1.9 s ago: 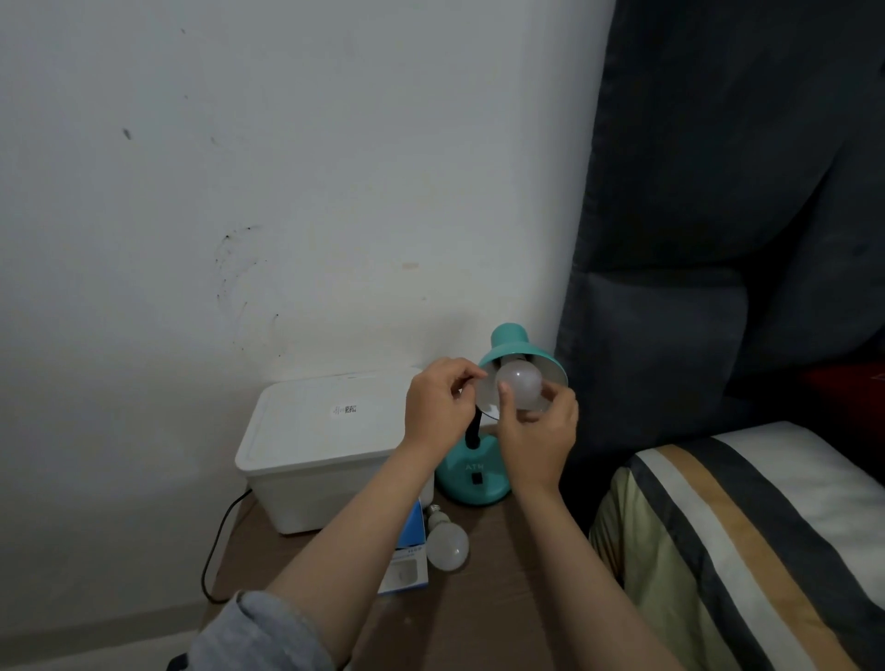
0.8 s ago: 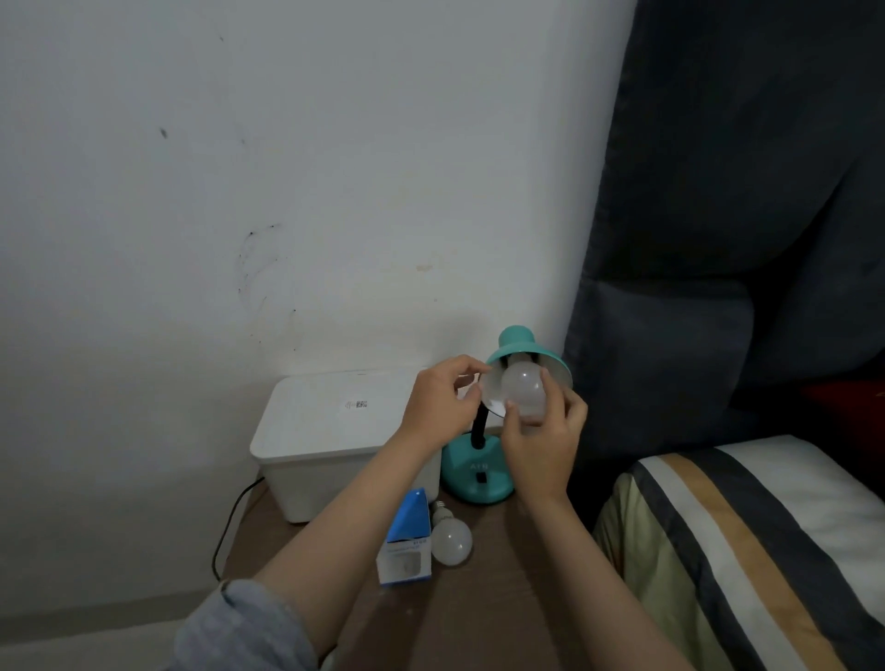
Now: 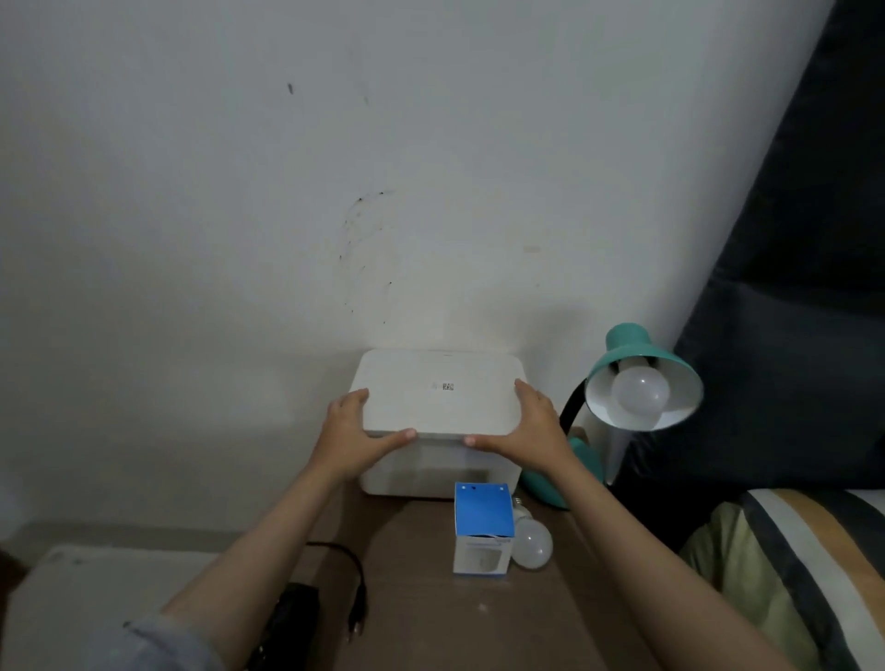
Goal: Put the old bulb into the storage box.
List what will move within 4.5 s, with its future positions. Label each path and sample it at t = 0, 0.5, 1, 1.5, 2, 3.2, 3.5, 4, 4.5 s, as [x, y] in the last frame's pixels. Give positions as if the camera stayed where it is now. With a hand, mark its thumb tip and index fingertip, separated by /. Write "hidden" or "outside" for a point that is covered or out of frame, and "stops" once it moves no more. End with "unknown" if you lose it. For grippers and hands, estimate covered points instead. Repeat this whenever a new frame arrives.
white light bulb: [530, 541] [530, 541] [530, 541] [530, 541] [530, 541] [562, 497] [509, 382] [464, 386] [467, 386]
white storage box lid: [440, 392] [438, 384] [443, 367] [494, 655] outside outside stops
left hand: [413, 433]/[364, 389] [408, 412]/[358, 378] [406, 418]/[350, 368] outside/[367, 652] outside [413, 428]/[347, 407] [415, 425]/[348, 403] stops
right hand: [461, 436]/[511, 387] [465, 420]/[510, 388] [471, 424]/[527, 365] outside/[609, 630] outside [546, 512]/[569, 487] [497, 397]/[516, 368] [461, 393]/[467, 372] [472, 393]/[481, 360]

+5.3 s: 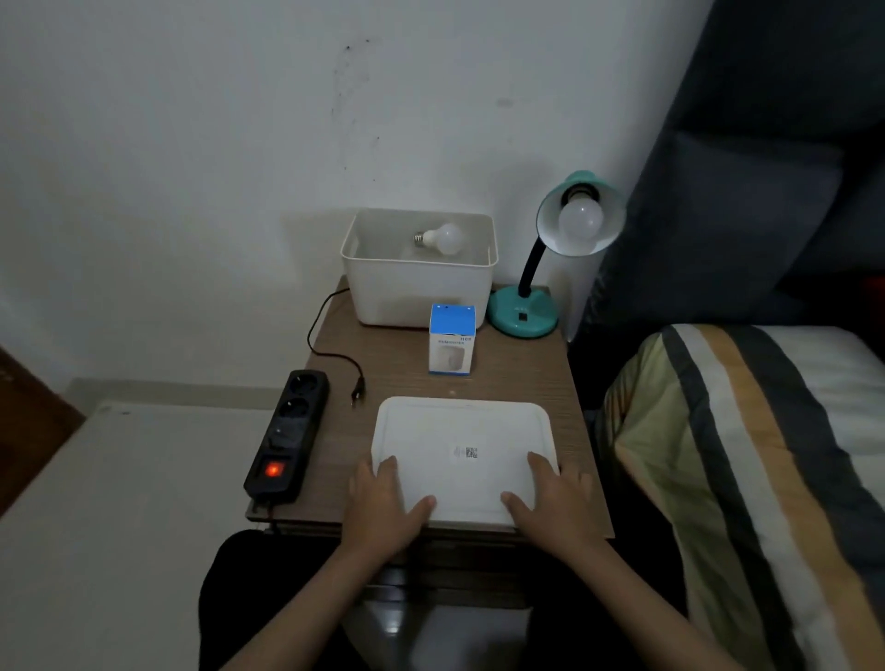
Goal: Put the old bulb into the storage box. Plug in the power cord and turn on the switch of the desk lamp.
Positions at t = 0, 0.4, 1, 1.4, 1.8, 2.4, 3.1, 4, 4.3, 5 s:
white storage box lid: [463, 458] [459, 397] [425, 236] stops
black power plug with cord: [358, 390] [358, 390] [358, 390] [358, 390] [358, 390] [358, 390] [356, 392] [309, 365] [303, 373] [302, 379]
left hand: [434, 495]/[393, 458] [419, 440]/[382, 405] [392, 251]/[365, 252] [390, 245]/[367, 249] [392, 245]/[365, 243] [378, 251]/[348, 226] [310, 436]/[282, 403] stops
right hand: [506, 486]/[535, 447] [498, 429]/[530, 387] [457, 251]/[475, 255] [450, 246]/[468, 249] [450, 248]/[470, 240] [423, 252]/[438, 244] [348, 377]/[357, 373] [309, 358]/[305, 349] [299, 376]/[293, 368] [307, 385]/[295, 375]

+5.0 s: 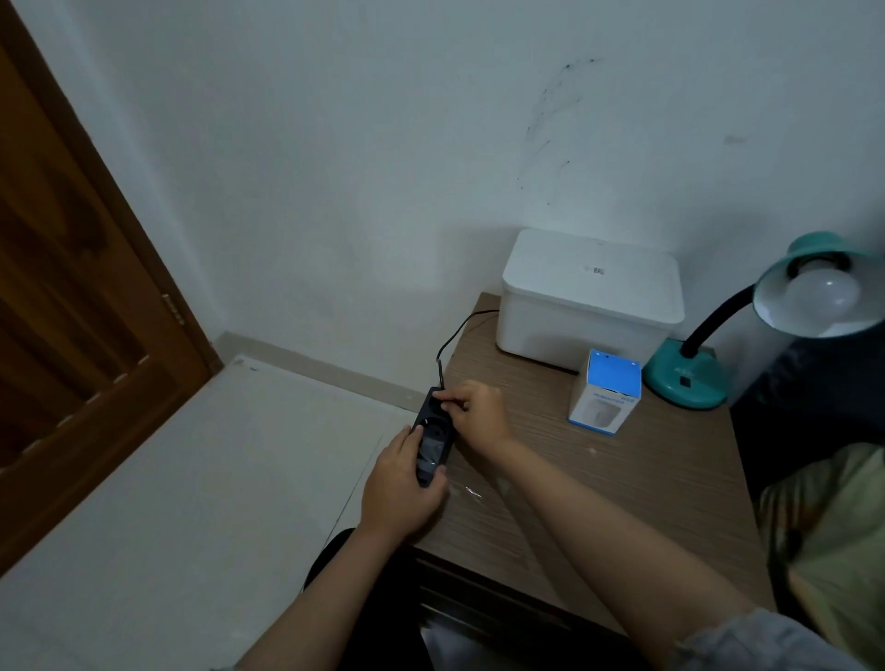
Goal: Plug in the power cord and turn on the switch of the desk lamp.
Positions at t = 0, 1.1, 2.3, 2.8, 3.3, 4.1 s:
left hand: [442, 466]/[418, 424] [684, 462]/[678, 432] [670, 416]/[665, 381] [666, 419]/[663, 381] [668, 418]/[664, 380] [663, 425]/[659, 389]
right hand: [446, 406]/[436, 393] [720, 437]/[724, 421] [695, 393]/[689, 381] stops

